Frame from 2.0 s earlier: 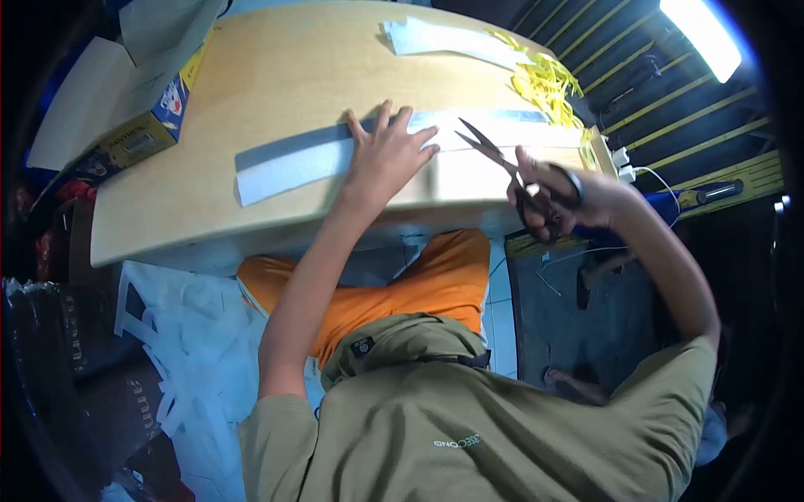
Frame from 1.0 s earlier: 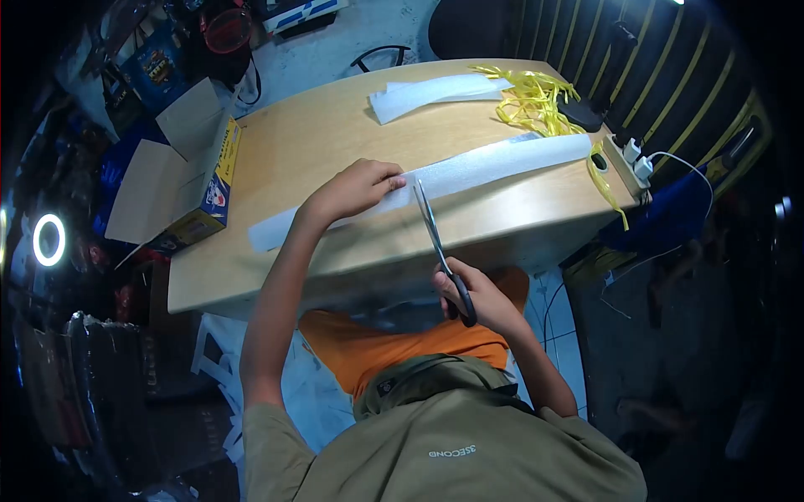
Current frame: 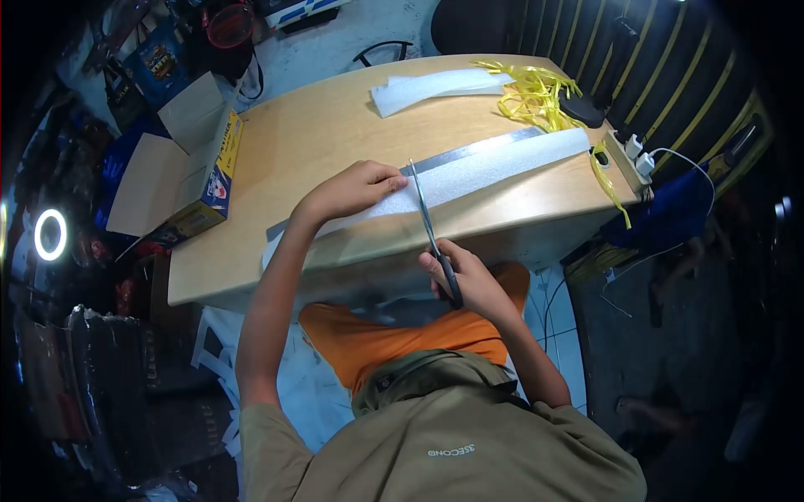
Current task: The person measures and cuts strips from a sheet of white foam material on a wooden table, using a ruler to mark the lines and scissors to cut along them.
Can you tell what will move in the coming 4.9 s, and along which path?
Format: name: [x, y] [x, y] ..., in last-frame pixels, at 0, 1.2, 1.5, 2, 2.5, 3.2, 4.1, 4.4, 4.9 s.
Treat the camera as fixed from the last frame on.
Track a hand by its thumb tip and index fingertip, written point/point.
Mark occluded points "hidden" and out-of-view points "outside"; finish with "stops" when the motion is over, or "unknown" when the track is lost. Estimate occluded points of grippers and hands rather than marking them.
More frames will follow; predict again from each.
black-handled scissors: [435, 243] [453, 228] [452, 240] [517, 235] [571, 265] [616, 318] [611, 315] [609, 315] [603, 309]
white foam strip: [430, 187] [339, 226] [278, 285] [256, 394] [395, 100] [449, 87] [451, 71] [449, 71] [451, 86]
left hand: [405, 182]/[395, 194] [389, 183]/[383, 194] [287, 247]/[286, 257] [209, 325]/[221, 327] [459, 47]/[458, 49] [467, 108]/[453, 69] [465, 90]/[463, 69] stops
right hand: [420, 256]/[425, 265] [437, 240]/[433, 248] [461, 249]/[435, 263] [531, 256]/[491, 251] [572, 292]/[540, 270] [620, 326]/[596, 314] [612, 325]/[589, 317] [610, 325]/[585, 318] [603, 316]/[581, 312]

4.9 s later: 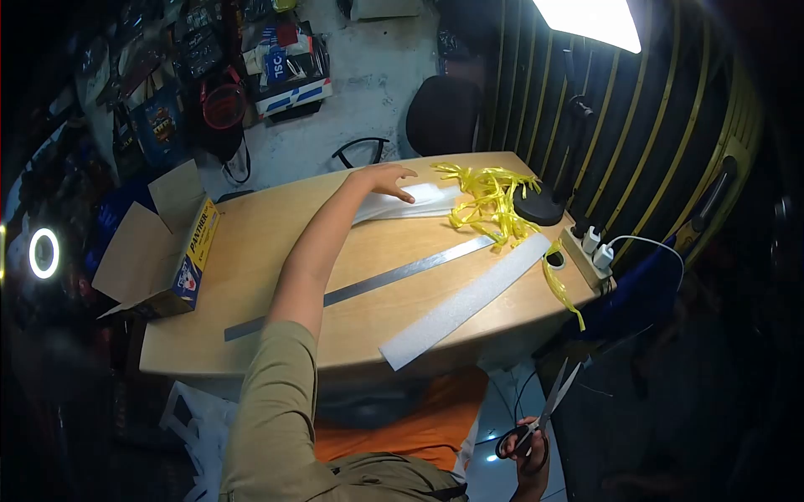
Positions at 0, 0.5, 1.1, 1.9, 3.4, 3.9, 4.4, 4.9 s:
black-handled scissors: [544, 419] [533, 412] [531, 383] [560, 374] [436, 371] [434, 366] [440, 367] [450, 372]
white foam strip: [467, 302] [467, 302] [467, 302] [472, 309] [318, 327] [322, 324] [323, 323] [330, 321]
left hand: [412, 206]/[415, 173] [402, 223]/[415, 182] [336, 314]/[322, 272] [406, 353]/[421, 331] [241, 364]/[248, 348] [242, 364]/[250, 346] [243, 352]/[245, 335] [339, 328]/[335, 307]
right hand: [542, 428]/[521, 423] [531, 418]/[512, 415] [496, 397]/[507, 376] [542, 374]/[555, 360] [418, 381]/[428, 361] [419, 378]/[426, 359] [425, 381]/[437, 362] [430, 388]/[444, 370]

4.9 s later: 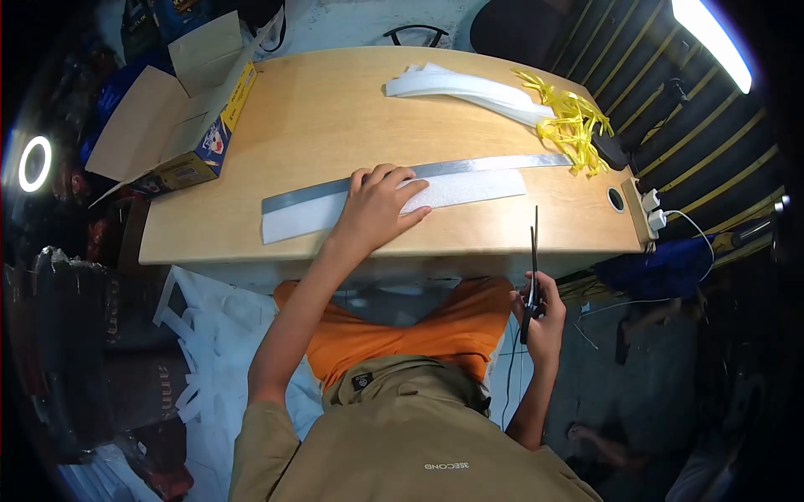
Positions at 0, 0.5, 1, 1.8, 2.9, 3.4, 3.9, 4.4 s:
black-handled scissors: [534, 282] [505, 284] [492, 286] [488, 283] [475, 268] [470, 262] [478, 262] [454, 256]
right hand: [511, 295]/[527, 279] [497, 304]/[491, 287] [495, 294]/[476, 295] [491, 284]/[472, 290] [491, 251]/[459, 290] [507, 256]/[447, 264] [507, 257]/[452, 278] [462, 250]/[435, 279]

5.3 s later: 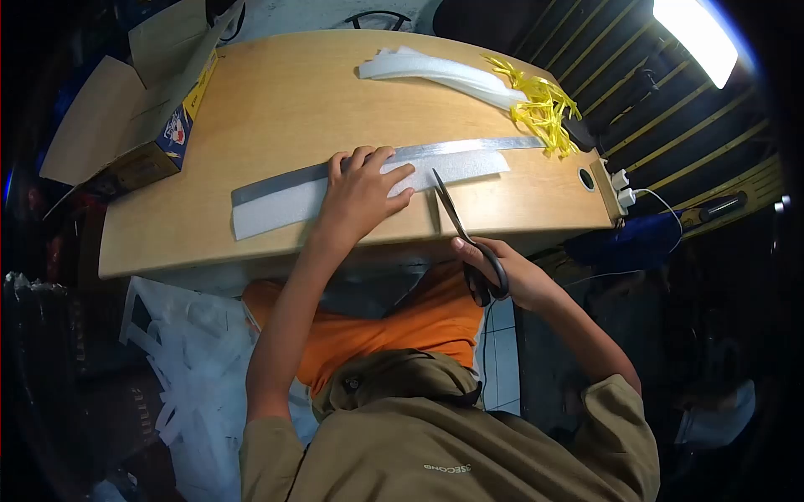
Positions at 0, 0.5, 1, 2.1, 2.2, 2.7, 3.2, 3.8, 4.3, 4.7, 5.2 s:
black-handled scissors: [466, 241] [463, 238] [459, 237] [455, 233] [456, 231] [451, 226] [449, 215] [452, 216] [462, 270] [410, 342] [424, 333]
white foam strip: [371, 186] [368, 188] [369, 186] [360, 188] [359, 189] [357, 189] [359, 185] [352, 191] [322, 196] stops
right hand: [457, 239]/[462, 270] [453, 235]/[461, 269] [448, 234]/[456, 270] [447, 226]/[454, 261] [446, 224]/[453, 259] [443, 217]/[452, 254] [439, 205]/[451, 248] [450, 205]/[453, 251] [458, 277]/[442, 301] [404, 367]/[408, 346] [412, 353]/[412, 339]

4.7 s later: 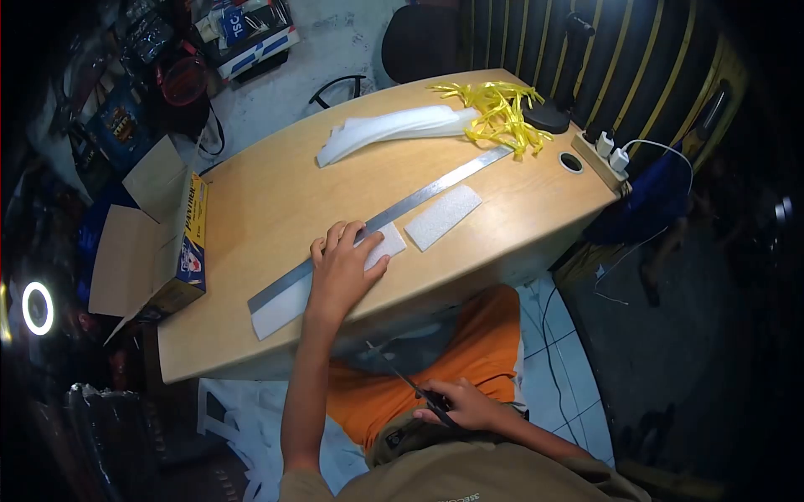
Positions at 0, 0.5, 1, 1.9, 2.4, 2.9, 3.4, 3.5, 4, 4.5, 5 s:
black-handled scissors: [420, 392] [429, 381] [452, 352] [449, 353] [475, 331] [569, 281] [603, 323] [608, 321] [577, 286] [538, 311] [501, 318]
white foam strip: [314, 286] [314, 286] [314, 286] [317, 286] [326, 327] [340, 129] [407, 119] [409, 117] [409, 117] hidden hidden
short white foam offcut: [443, 217] [443, 217] [443, 217] [443, 217] [443, 217] [443, 217] [443, 217] [443, 217] [434, 255] [359, 293] [353, 470]
left hand: [384, 260]/[377, 240] [385, 259]/[378, 239] [384, 259]/[374, 239] [384, 260]/[377, 240] [376, 320]/[387, 280] [400, 130]/[390, 83] [461, 147]/[451, 99] [475, 145]/[461, 97] [435, 298]/[440, 263] [349, 330]/[356, 306] [350, 483]/[353, 483]
right hand: [416, 414]/[421, 395] [419, 401]/[421, 388] [438, 380]/[439, 375] [435, 373]/[437, 368] [459, 350]/[459, 345] [554, 291]/[549, 292] [594, 323]/[584, 328] [599, 318]/[590, 322] [563, 295]/[556, 295] [525, 320]/[519, 321] [495, 326]/[478, 317]

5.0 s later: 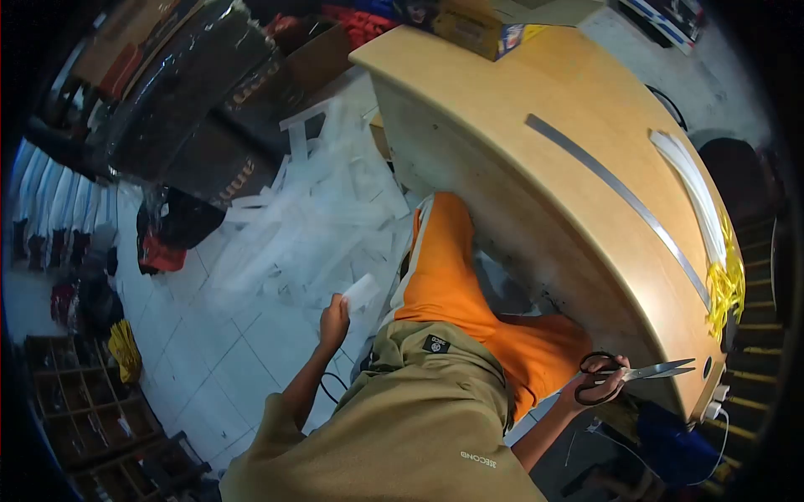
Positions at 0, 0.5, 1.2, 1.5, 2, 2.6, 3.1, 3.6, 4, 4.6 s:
black-handled scissors: [628, 374] [570, 349] [522, 327] [527, 325] [537, 321] [528, 328] [529, 325] [528, 327] [562, 356] [688, 376]
long white foam strip: hidden hidden hidden hidden hidden hidden [324, 253] [332, 214] [503, 216] [608, 292]
left hand: [345, 299]/[344, 301] [352, 351]/[346, 348] [330, 281]/[319, 266] [324, 291]/[312, 281] [322, 271]/[307, 260] [387, 249]/[386, 252] [330, 279]/[316, 270] [314, 253]/[307, 238] [397, 224]/[429, 172] [541, 247]/[605, 256]
right hand: [622, 372]/[619, 353] [556, 348]/[558, 335] [522, 333]/[529, 321] [524, 337]/[532, 324] [529, 330]/[531, 330] [517, 334]/[524, 333] [522, 329]/[529, 324] [530, 332]/[540, 323] [561, 335]/[580, 326] [675, 364]/[681, 350]

